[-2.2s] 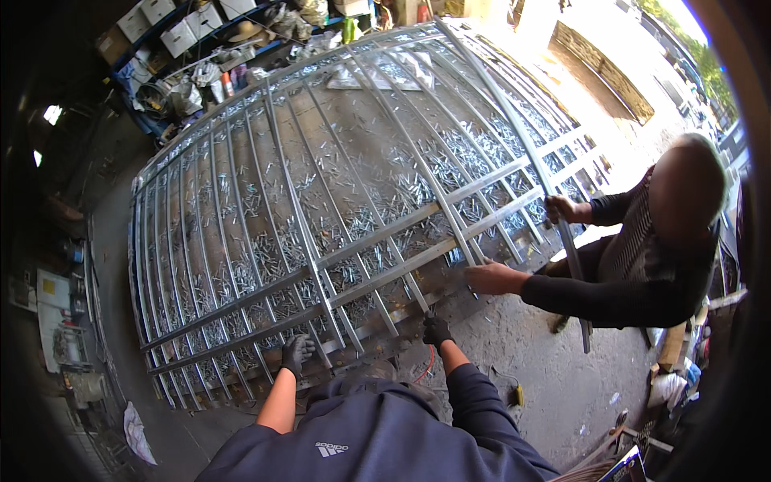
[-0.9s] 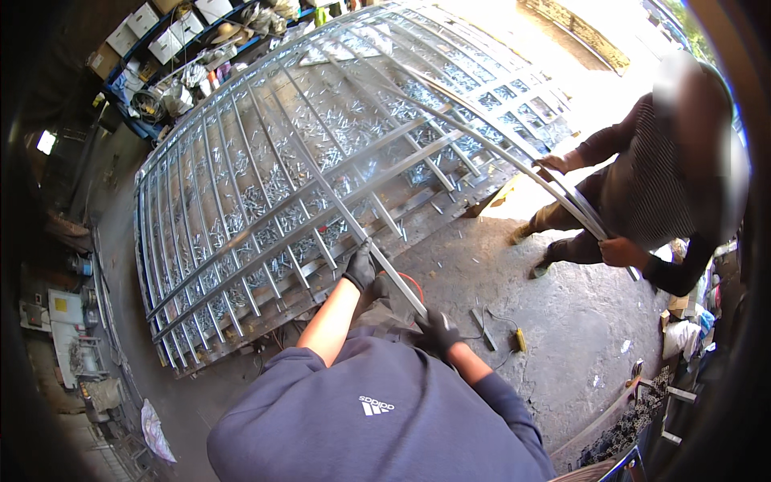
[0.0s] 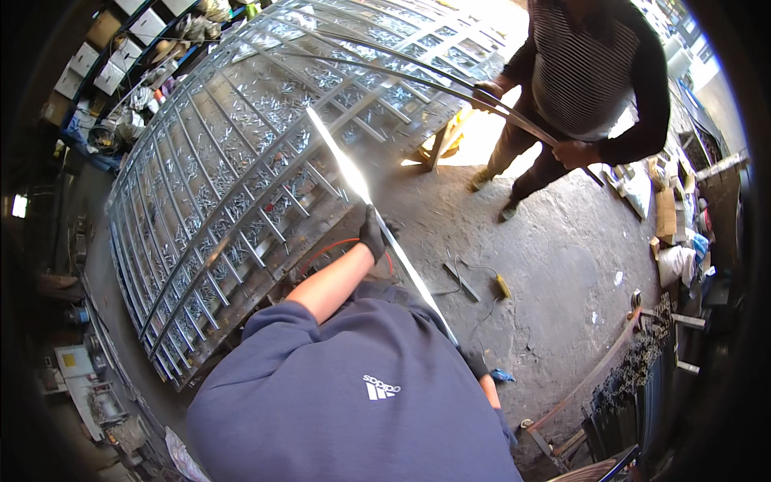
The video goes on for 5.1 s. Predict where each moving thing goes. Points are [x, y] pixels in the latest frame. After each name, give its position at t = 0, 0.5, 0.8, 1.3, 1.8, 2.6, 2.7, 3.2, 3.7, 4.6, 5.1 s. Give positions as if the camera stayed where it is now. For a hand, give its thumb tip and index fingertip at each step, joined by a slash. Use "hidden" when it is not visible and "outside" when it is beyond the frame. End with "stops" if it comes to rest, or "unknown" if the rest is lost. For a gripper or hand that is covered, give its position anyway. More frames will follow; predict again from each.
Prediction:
long galvanized metal bar: [401, 255] [416, 258] [421, 248] [433, 240] [434, 247] [418, 232] [412, 224] [379, 194] [345, 161] [285, 106] [279, 99]
left hand: [370, 206]/[383, 217] [359, 171]/[365, 176] [361, 173]/[366, 175] [316, 202]/[322, 204] [302, 263]/[308, 268] [302, 252]/[305, 257] [298, 246]/[301, 249] [300, 207]/[298, 203] [288, 198]/[271, 186] [297, 198]/[277, 191] [296, 198]/[276, 191]
right hand: [456, 361]/[455, 350] [486, 359]/[487, 371] [506, 348]/[506, 361] [510, 312]/[509, 324] [493, 308]/[493, 318] [477, 288]/[479, 298] [476, 285]/[477, 296] [409, 225]/[419, 221] [425, 242]/[427, 248] [387, 199]/[385, 206] [361, 177]/[367, 187]

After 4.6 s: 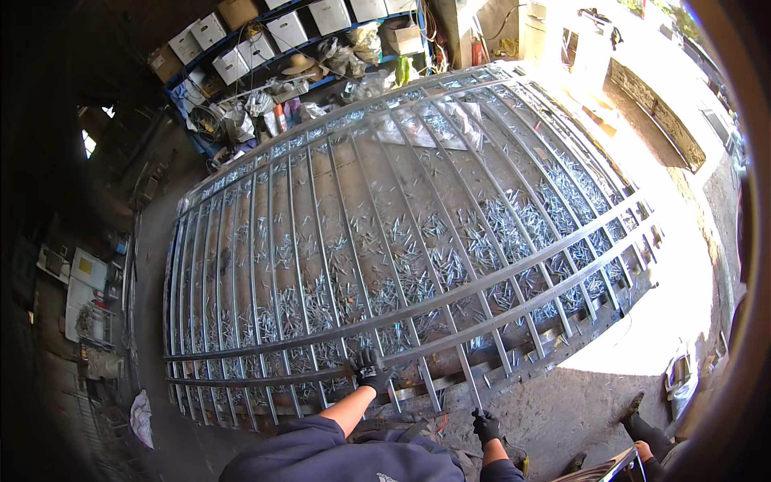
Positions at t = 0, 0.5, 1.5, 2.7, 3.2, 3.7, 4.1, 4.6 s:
long galvanized metal bar: [418, 241] [414, 224] [397, 231] [397, 231] [397, 231] [397, 231] [397, 231] hidden
handful of silver rivets: hidden hidden [568, 224] [530, 218] [537, 216] [552, 209] [603, 358] [565, 459]
left hand: [393, 370]/[375, 351] [392, 368]/[374, 348] [380, 410]/[366, 406] [415, 458]/[400, 463] [411, 411]/[400, 404] [438, 401]/[430, 385] [591, 343]/[606, 329] [578, 450]/[568, 438]
right hand: [478, 410]/[474, 414] [466, 377]/[465, 386] [549, 264]/[549, 253] [521, 216]/[519, 219] [528, 218]/[530, 223] [550, 215]/[545, 208] [600, 356]/[591, 355] [572, 458]/[552, 462]

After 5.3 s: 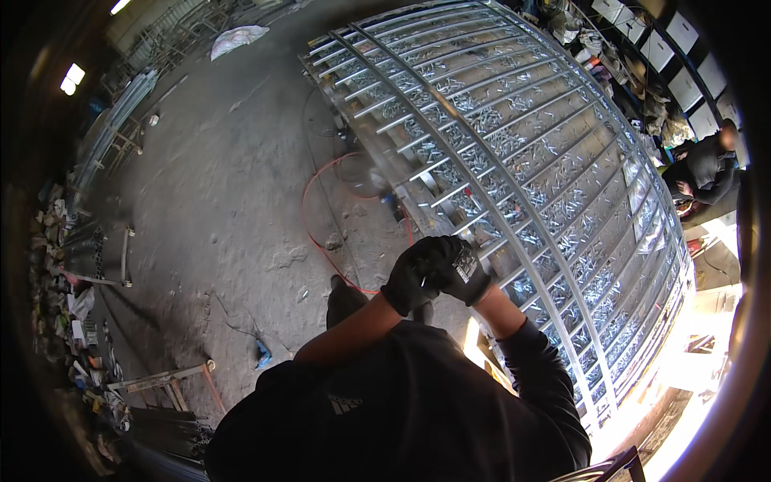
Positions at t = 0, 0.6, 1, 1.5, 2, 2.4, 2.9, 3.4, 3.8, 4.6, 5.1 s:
handful of silver rivets: [434, 263] [295, 130] [284, 93] [289, 43] [298, 57] [304, 64] [306, 68] [310, 65] [305, 60] hidden hidden
left hand: [446, 284]/[449, 256] [308, 127]/[320, 123] [295, 86]/[299, 85] [296, 45]/[303, 42] [306, 59]/[306, 60] [312, 65]/[310, 67] [315, 68]/[313, 69] [319, 65]/[315, 66] stops
right hand: [428, 277]/[423, 256] [297, 128]/[299, 119] [307, 72]/[304, 72] [337, 41]/[332, 43] [342, 48]/[342, 48] [347, 51]/[351, 54] [342, 42]/[344, 44] stops

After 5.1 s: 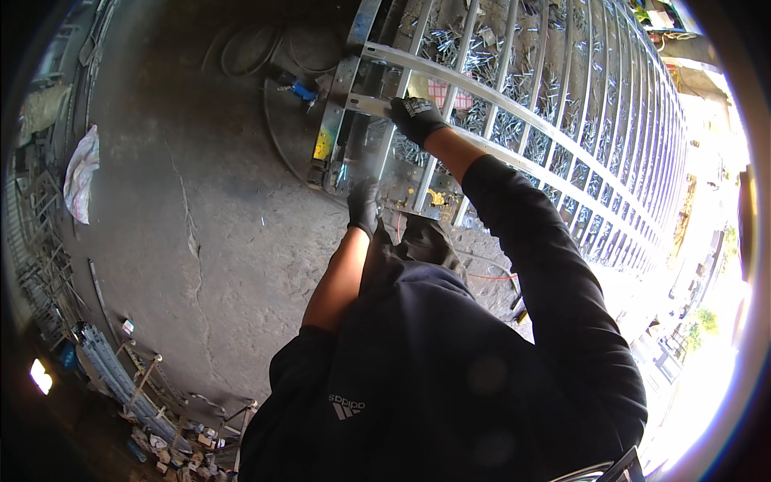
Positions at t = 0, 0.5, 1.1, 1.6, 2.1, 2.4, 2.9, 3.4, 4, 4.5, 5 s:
handful of silver rivets: hidden hidden [402, 202] [397, 219] [398, 218] [400, 218] [408, 211] hidden hidden hidden [448, 218]
left hand: [374, 178]/[374, 187] [371, 179]/[370, 170] [416, 194]/[414, 186] [401, 207]/[401, 205] [402, 207]/[402, 204] [402, 206]/[402, 204] [417, 195]/[417, 196] [410, 193]/[408, 199] [447, 180]/[450, 178] [489, 190]/[490, 198] [450, 198]/[454, 202]
right hand: [393, 113]/[398, 111] [397, 112]/[399, 105] [442, 152]/[441, 153] [453, 123]/[454, 122] [444, 125]/[445, 120] [441, 125]/[435, 118] [435, 124]/[430, 118] [422, 134]/[421, 134] [441, 195]/[437, 182] [476, 179]/[474, 182] [485, 157]/[486, 157]

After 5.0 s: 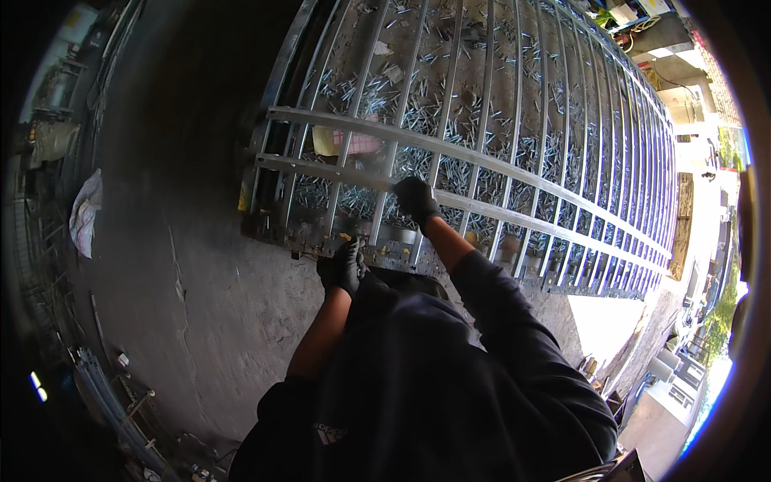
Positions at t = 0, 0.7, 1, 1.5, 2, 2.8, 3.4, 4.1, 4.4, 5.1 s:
handful of silver rivets: [358, 259] [357, 263] [360, 263] [371, 263] [410, 269] hidden hidden [371, 266] [393, 270] [440, 279]
left hand: [356, 239]/[365, 243] [350, 238]/[366, 245] [349, 230]/[374, 237] [363, 228]/[387, 246] [413, 240]/[423, 257] [407, 251]/[410, 250] [405, 249]/[405, 254] [372, 240]/[384, 249] [420, 258]/[432, 267] [439, 254]/[443, 259]
right hand: [397, 196]/[400, 195] [374, 181]/[374, 176] [374, 177]/[375, 173] [374, 189]/[373, 180] [443, 226]/[439, 226] [428, 189]/[429, 189] [414, 197]/[415, 198] [407, 235]/[405, 220] [413, 295]/[415, 283] [482, 216]/[481, 214]

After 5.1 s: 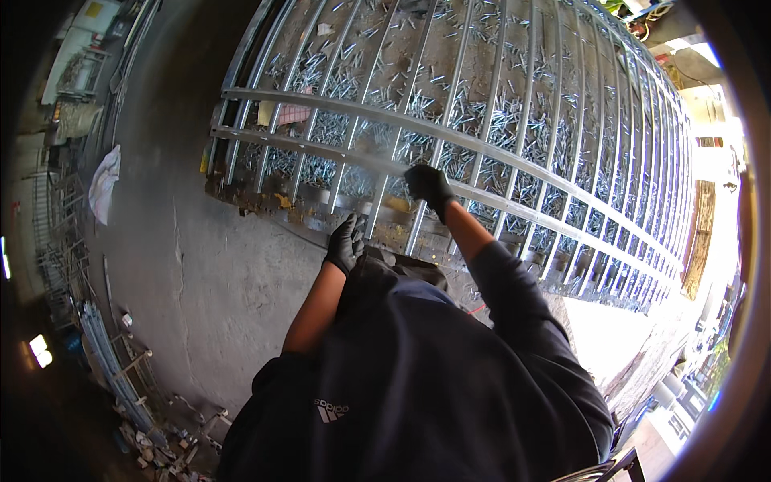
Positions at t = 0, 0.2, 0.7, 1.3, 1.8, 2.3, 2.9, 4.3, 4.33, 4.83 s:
handful of silver rivets: [355, 242] [358, 247] [361, 245] [357, 230] [402, 240] [391, 265] hidden [391, 261] stops
left hand: [354, 216]/[362, 223] [358, 223]/[362, 228] [362, 223]/[370, 228] [349, 199]/[373, 209] [407, 210]/[416, 221] [392, 242]/[398, 248] [409, 241]/[411, 247] [386, 236]/[402, 242] [384, 237]/[401, 241] [392, 234]/[404, 244]
right hand: [405, 180]/[405, 179] [396, 165]/[395, 166] [391, 168]/[391, 166] [381, 164]/[387, 162] [405, 231]/[405, 222] [439, 175]/[437, 174] [431, 181]/[434, 183] [425, 184]/[430, 181] stops

